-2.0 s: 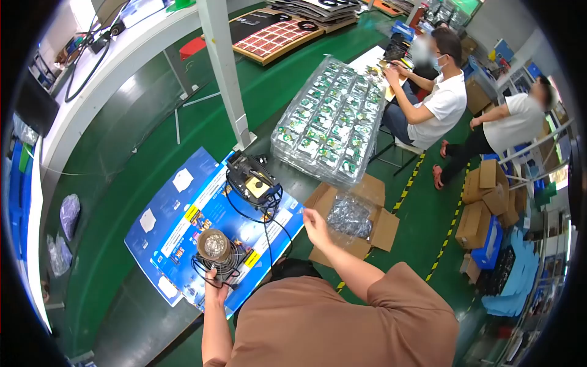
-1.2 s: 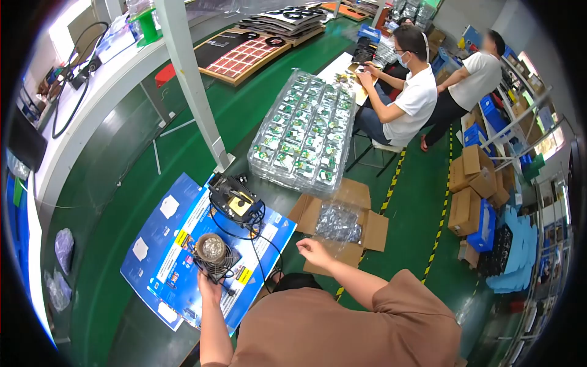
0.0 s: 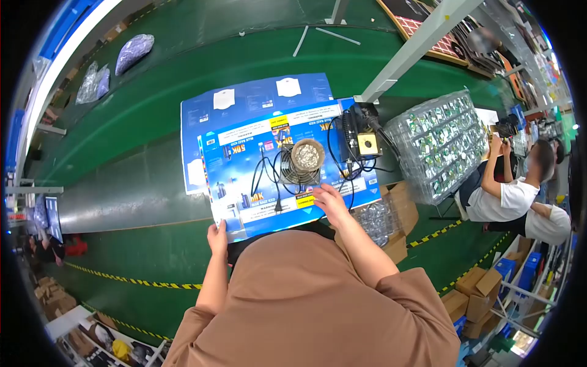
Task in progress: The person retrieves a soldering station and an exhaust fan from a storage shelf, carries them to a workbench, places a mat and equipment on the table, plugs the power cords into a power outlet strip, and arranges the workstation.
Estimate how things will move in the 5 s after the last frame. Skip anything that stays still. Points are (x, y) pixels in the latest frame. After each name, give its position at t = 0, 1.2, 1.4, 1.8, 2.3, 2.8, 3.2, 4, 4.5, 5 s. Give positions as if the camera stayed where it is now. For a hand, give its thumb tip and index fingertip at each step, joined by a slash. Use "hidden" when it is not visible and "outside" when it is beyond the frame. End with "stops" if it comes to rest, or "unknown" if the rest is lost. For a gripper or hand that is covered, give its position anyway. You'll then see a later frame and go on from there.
bright blue printed mat: (284, 167) (281, 167) (288, 166) (288, 162) (287, 161) (286, 162) (283, 159) (285, 159) (277, 155) (271, 157)
dark blue sheet with white patches: (252, 110) (252, 110) (252, 110) (252, 110) (246, 104) (246, 102) (236, 108) (159, 157) (139, 188) (133, 222)
left hand: (221, 223)/(218, 224) (212, 204)/(218, 208) (211, 204)/(218, 208) (212, 204)/(218, 209) (190, 193)/(189, 195) (190, 177)/(186, 177) (180, 178)/(178, 178) (109, 212)/(105, 206) (125, 266)/(119, 261) (153, 294)/(143, 293)
right hand: (320, 193)/(322, 185) (305, 216)/(307, 211) (315, 215)/(312, 217) (319, 210)/(314, 214) (313, 210)/(310, 213) (297, 210)/(297, 211) (300, 206)/(300, 207) (295, 210)/(294, 214) (269, 216)/(278, 224) (206, 204)/(210, 206)

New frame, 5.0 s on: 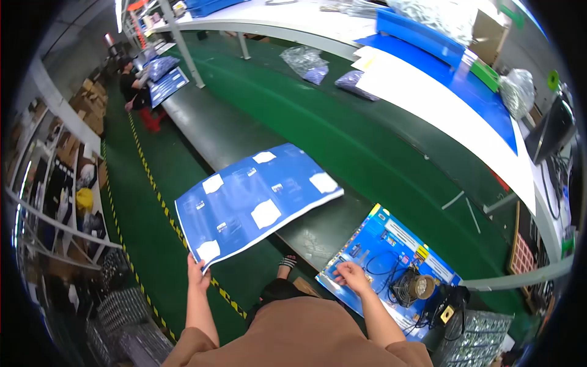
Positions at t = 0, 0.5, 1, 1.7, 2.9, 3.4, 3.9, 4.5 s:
dark blue sheet with white patches: (249, 197) (221, 172) (203, 138) (217, 132) stops
left hand: (204, 260)/(194, 247) (231, 219)/(229, 209) (228, 146)/(225, 142) (290, 229)/(299, 212) (325, 295)/(341, 276) (330, 287)/(342, 271) stops
right hand: (339, 267)/(337, 269) (328, 275)/(328, 278) (318, 284)/(318, 288) (311, 301)/(310, 305) (408, 345)/(412, 344) (407, 344)/(411, 343) (411, 344)/(413, 341) (415, 339)/(417, 342)

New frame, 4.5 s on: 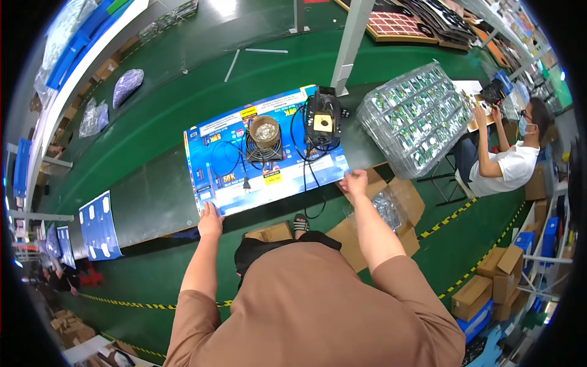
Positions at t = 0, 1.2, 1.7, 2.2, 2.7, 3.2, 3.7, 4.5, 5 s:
right hand: (345, 172)/(353, 171) (353, 142)/(355, 144) (342, 108)/(343, 105) (344, 107)/(345, 106) (343, 72)/(341, 68) (427, 91)/(421, 86) outside unknown

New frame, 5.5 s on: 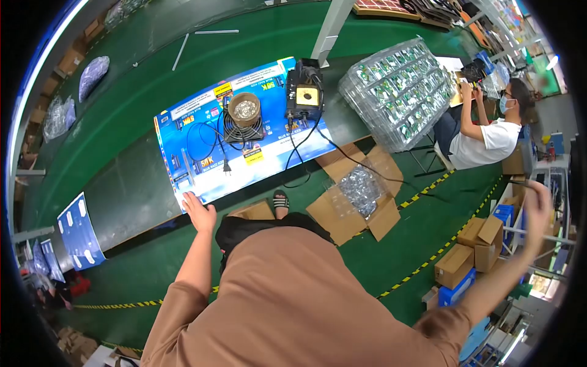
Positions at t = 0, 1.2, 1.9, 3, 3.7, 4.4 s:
black soldering station: (305, 91) (305, 91) (305, 91) (305, 89) (320, 82) (326, 80)
left hand: (206, 207)/(188, 193) (217, 244)/(208, 236) (225, 245)/(221, 239) (222, 244)/(217, 238) (219, 222)/(205, 201) (219, 209)/(206, 188)
right hand: (530, 196)/(530, 190) (346, 199)/(347, 197) (349, 198)/(353, 194) (289, 111)/(331, 93) (307, 105)/(341, 81) (348, 121)/(365, 110)

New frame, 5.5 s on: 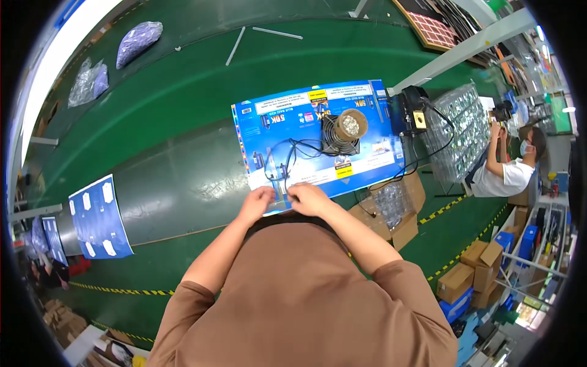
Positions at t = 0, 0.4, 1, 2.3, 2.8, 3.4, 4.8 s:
round brown cup of solder scraps: (351, 125) (351, 125) (351, 125) (351, 125) (351, 125) (351, 125) (313, 180)
left hand: (270, 195)/(274, 192) (273, 169)/(281, 172) (308, 127)/(294, 113) (310, 172)/(308, 166) (209, 177)/(224, 168) (161, 188)/(157, 182) (298, 197)/(297, 182)
right hand: (294, 202)/(294, 199) (295, 199)/(294, 198) (374, 190)/(366, 190) (498, 160)/(494, 153) (340, 182)/(332, 177) (301, 188)/(293, 181) (327, 190)/(320, 158)

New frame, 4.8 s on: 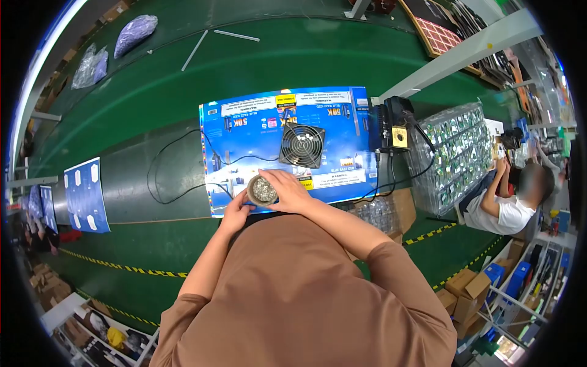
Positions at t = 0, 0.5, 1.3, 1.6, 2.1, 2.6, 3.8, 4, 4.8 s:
black square exhaust fan: (302, 145) (302, 146) (303, 152) (335, 158) (334, 168) (351, 211) (356, 215) (349, 218) (345, 224)
left hand: (246, 205)/(249, 189) (246, 203)/(249, 188) (246, 195)/(245, 181) (271, 206)/(258, 171) (272, 206)/(261, 171) (263, 213)/(257, 177) (261, 219)/(252, 183) unknown
right hand: (270, 204)/(262, 170) (324, 132)/(326, 129) (329, 143)/(331, 141) (358, 164)/(359, 148) (352, 183)/(358, 171) (354, 238)/(361, 228) (360, 236)/(369, 226) (354, 242)/(361, 233) (359, 238)/(370, 229)

